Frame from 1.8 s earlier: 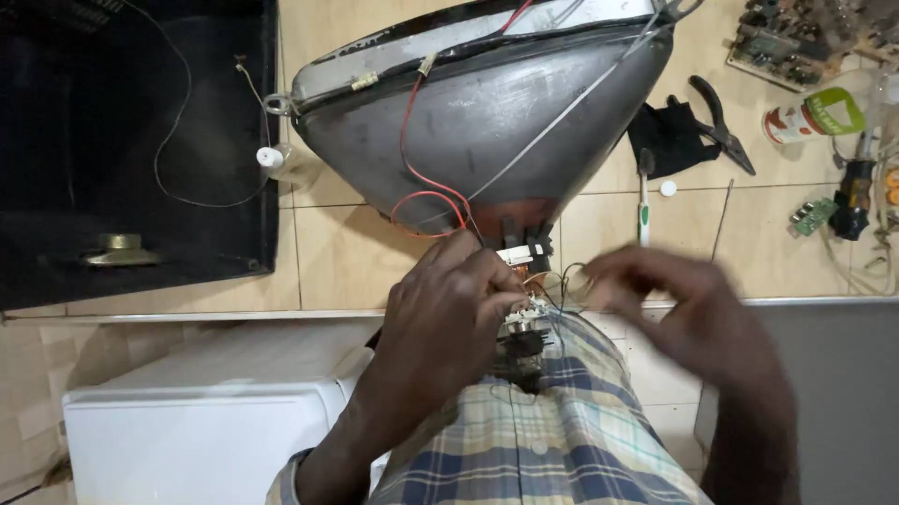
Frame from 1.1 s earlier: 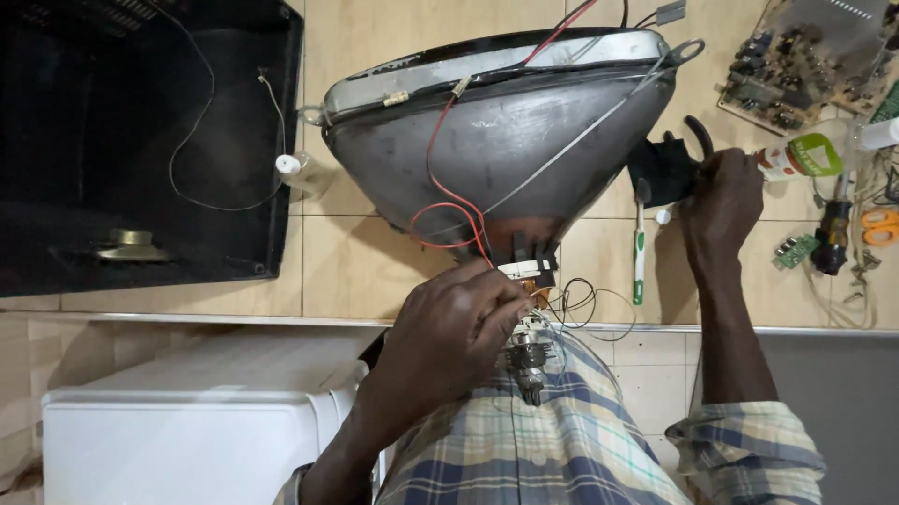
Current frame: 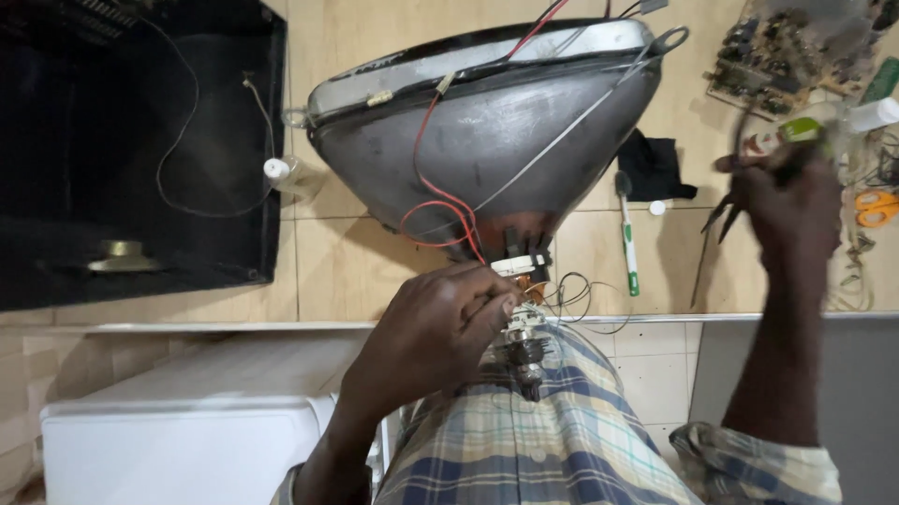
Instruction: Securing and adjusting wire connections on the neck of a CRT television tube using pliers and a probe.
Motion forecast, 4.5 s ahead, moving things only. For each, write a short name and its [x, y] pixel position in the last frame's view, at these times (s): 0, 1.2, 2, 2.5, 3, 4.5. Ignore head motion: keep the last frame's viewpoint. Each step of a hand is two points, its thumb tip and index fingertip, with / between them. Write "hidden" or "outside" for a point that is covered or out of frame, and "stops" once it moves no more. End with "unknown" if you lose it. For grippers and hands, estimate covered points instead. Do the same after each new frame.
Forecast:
black-handled needle-nose pliers: [739, 182] [620, 311] [639, 321] [658, 330] [632, 386] [581, 365]
left hand: [509, 301]/[513, 310] [502, 301]/[521, 306] [502, 310]/[525, 301] [507, 337]/[527, 273] [626, 400]/[571, 389] [593, 339]/[558, 384]
right hand: [740, 181]/[732, 157] [672, 282]/[700, 269] [727, 284]/[735, 280] [754, 299]/[764, 285] [671, 356]/[699, 316] [592, 414]/[627, 391]

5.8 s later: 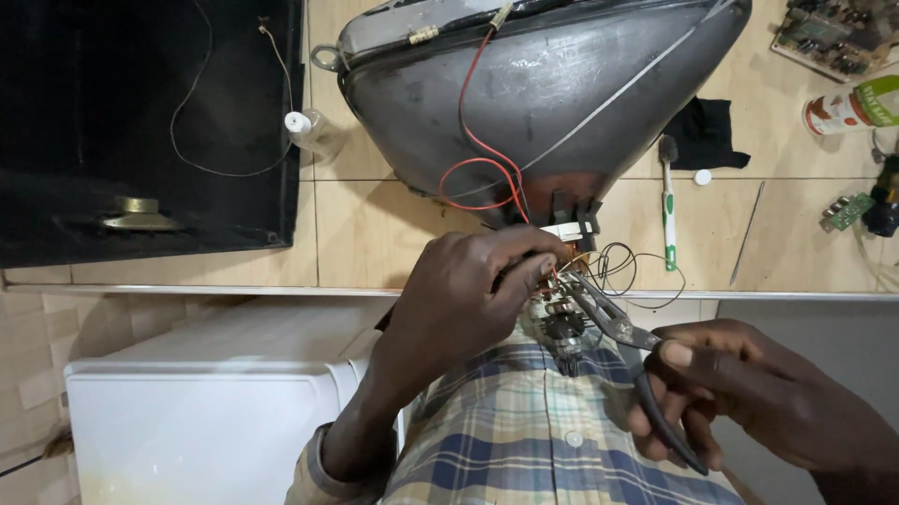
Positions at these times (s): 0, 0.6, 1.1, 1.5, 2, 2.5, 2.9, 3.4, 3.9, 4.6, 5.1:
black-handled needle-nose pliers: [635, 351] [649, 347] [661, 332] [681, 308] [640, 247] [754, 187] [660, 268] [673, 270] [618, 330] [587, 272] [574, 297]
bunch of thin dark looped wires: [615, 268] [615, 268] [615, 268] [615, 268] [615, 268] [615, 268] [612, 262] [615, 260] [626, 274] [608, 306] [602, 332]
left hand: [547, 260]/[570, 262] [550, 265]/[572, 264] [543, 267]/[564, 265] [568, 310]/[562, 274] [569, 309]/[558, 276] [560, 301]/[567, 269] [568, 278]/[575, 276] [559, 281]/[564, 282] [555, 276]/[561, 281] [552, 278]/[561, 267] [556, 288]/[560, 280]
right hand: [658, 347]/[658, 420] [666, 337]/[678, 405] [673, 324]/[612, 290] [699, 305]/[622, 277] [676, 245]/[584, 272] [788, 192]/[728, 197] [591, 309]/[623, 289] [595, 293]/[629, 299] [632, 345]/[625, 313] [599, 300]/[595, 269] [604, 329]/[594, 281]

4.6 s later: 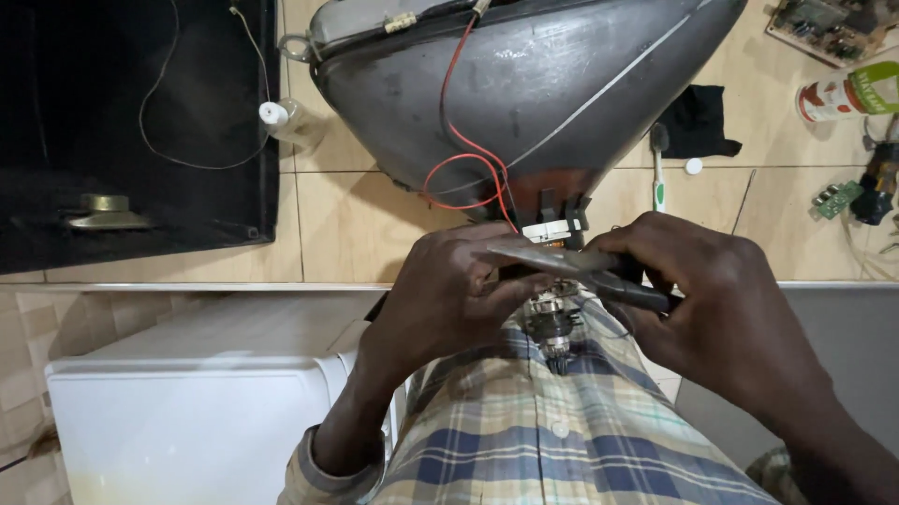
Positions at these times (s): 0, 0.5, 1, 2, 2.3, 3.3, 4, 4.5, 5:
black-handled needle-nose pliers: [583, 271] [569, 295] [558, 257] [566, 299] [580, 283] [635, 274] [637, 287] [621, 307] [620, 281]
bunch of thin dark looped wires: [604, 306] [600, 332] [587, 299] [597, 338] [607, 324] [626, 340] [630, 335] [620, 349] [614, 332]
left hand: [547, 277]/[555, 266] [550, 289]/[555, 281] [543, 275]/[561, 268] [548, 295]/[555, 280] [547, 279]/[556, 277] [575, 339]/[579, 281] [533, 287]/[527, 275] [556, 300]/[560, 295] [544, 278]/[549, 274]
right hand: [595, 299]/[592, 267] [599, 328]/[589, 279] [571, 275]/[573, 253] [570, 317]/[581, 289] [590, 306]/[599, 284] [602, 302]/[600, 302] [625, 324]/[619, 310] [595, 324]/[595, 320] [599, 293]/[604, 292]

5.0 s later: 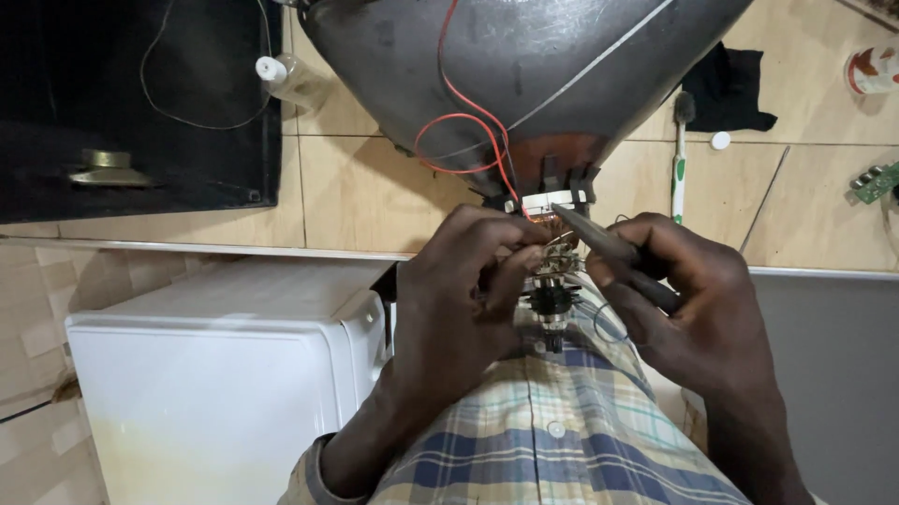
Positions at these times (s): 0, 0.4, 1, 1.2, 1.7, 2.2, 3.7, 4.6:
black-handled needle-nose pliers: [620, 257] [591, 246] [575, 266] [563, 272] [544, 260] [555, 241] [579, 249] [591, 246]
bunch of thin dark looped wires: [604, 309] [604, 298] [600, 303] [597, 307] [591, 295] [594, 285] [617, 286] [613, 287]
left hand: [534, 248]/[540, 245] [529, 252]/[539, 237] [521, 272]/[530, 256] [513, 281]/[546, 246] [518, 266]/[540, 247] [530, 256]/[537, 253] [514, 250]/[544, 230] [519, 288]/[535, 283]
right hand: [596, 268]/[602, 267] [580, 267]/[583, 260] [588, 283]/[587, 262] [586, 293]/[586, 261] [563, 262]/[568, 247] [559, 246]/[581, 238] [582, 271]/[581, 257] [586, 273]/[579, 264]

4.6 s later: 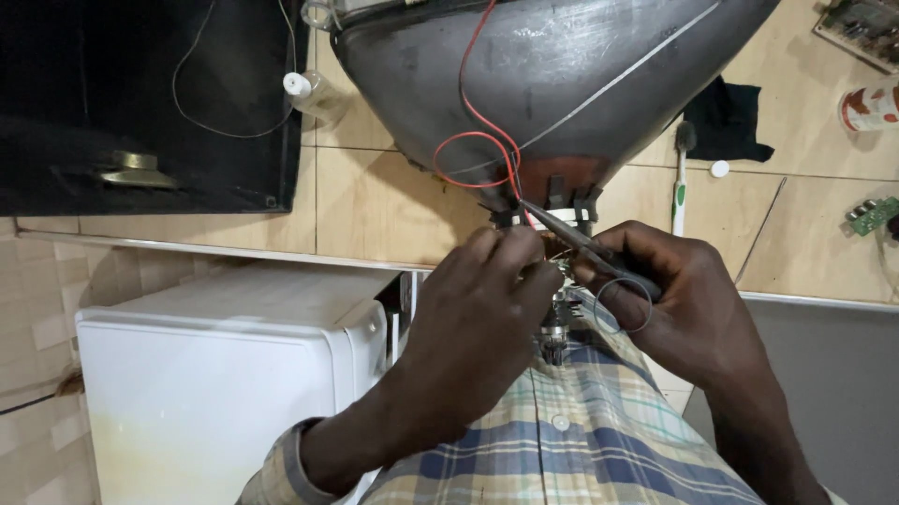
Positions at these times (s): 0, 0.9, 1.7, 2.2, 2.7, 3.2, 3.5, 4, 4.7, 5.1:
black-handled needle-nose pliers: [591, 248] [598, 240] [746, 206] [709, 163] [699, 169] stops
thin metal probe: [761, 227] [761, 227] [761, 227] [761, 227] [756, 198] [728, 322] [685, 327] [672, 308] [687, 339] [707, 296]
bunch of thin dark looped wires: [612, 299] [618, 295] [610, 263] stops
left hand: [522, 292]/[538, 288] [502, 275]/[574, 256] [555, 279]/[566, 266] [554, 264]/[570, 259] [549, 284]/[567, 258] [546, 256]/[562, 260] [549, 260]/[562, 264] [543, 268]/[568, 258] [544, 261]/[557, 251] [545, 260]/[549, 252]
right hand: [586, 282]/[580, 273] [580, 268]/[582, 273] [725, 210]/[727, 208] [687, 182]/[710, 167] [749, 229]/[767, 214] [747, 312]/[748, 305] [643, 297]/[646, 317] [635, 276]/[632, 305] [648, 327]/[657, 318] [671, 268]/[686, 285]

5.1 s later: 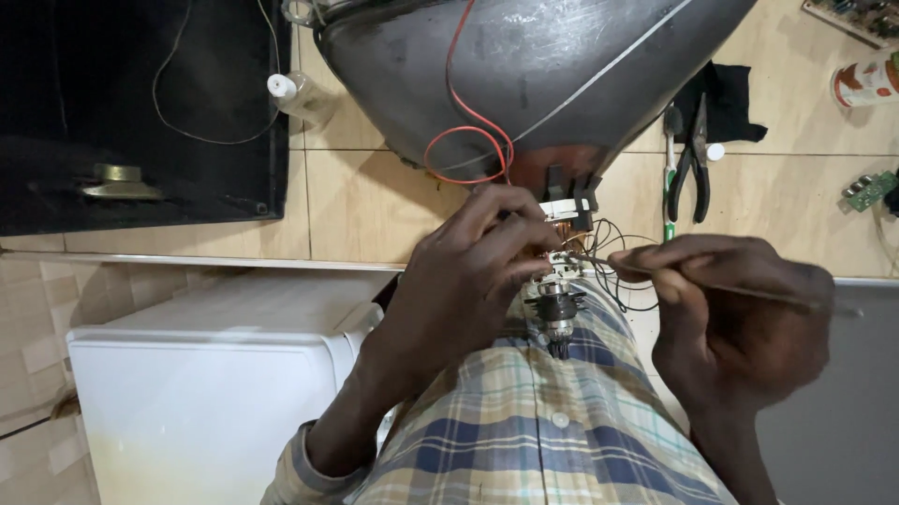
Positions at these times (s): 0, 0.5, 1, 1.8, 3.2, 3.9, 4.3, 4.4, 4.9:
thin metal probe: [714, 286] [723, 234] [715, 218] [676, 230] [727, 216] [772, 242] [765, 229] [764, 235] [684, 219]
left hand: [545, 257]/[549, 248] [545, 255]/[550, 243] [550, 255]/[554, 237] [544, 256]/[558, 238] [560, 245]/[559, 248] [552, 240]/[564, 238] [548, 240]/[564, 239] [548, 242]/[562, 242] [538, 254]/[550, 242]
right hand: [674, 258]/[690, 275] [653, 238]/[648, 266] [666, 234]/[658, 263] [667, 250]/[685, 248] [680, 239]/[658, 262] [679, 261]/[673, 290] [703, 260]/[715, 261] [703, 260]/[722, 263] [679, 248]/[691, 248]

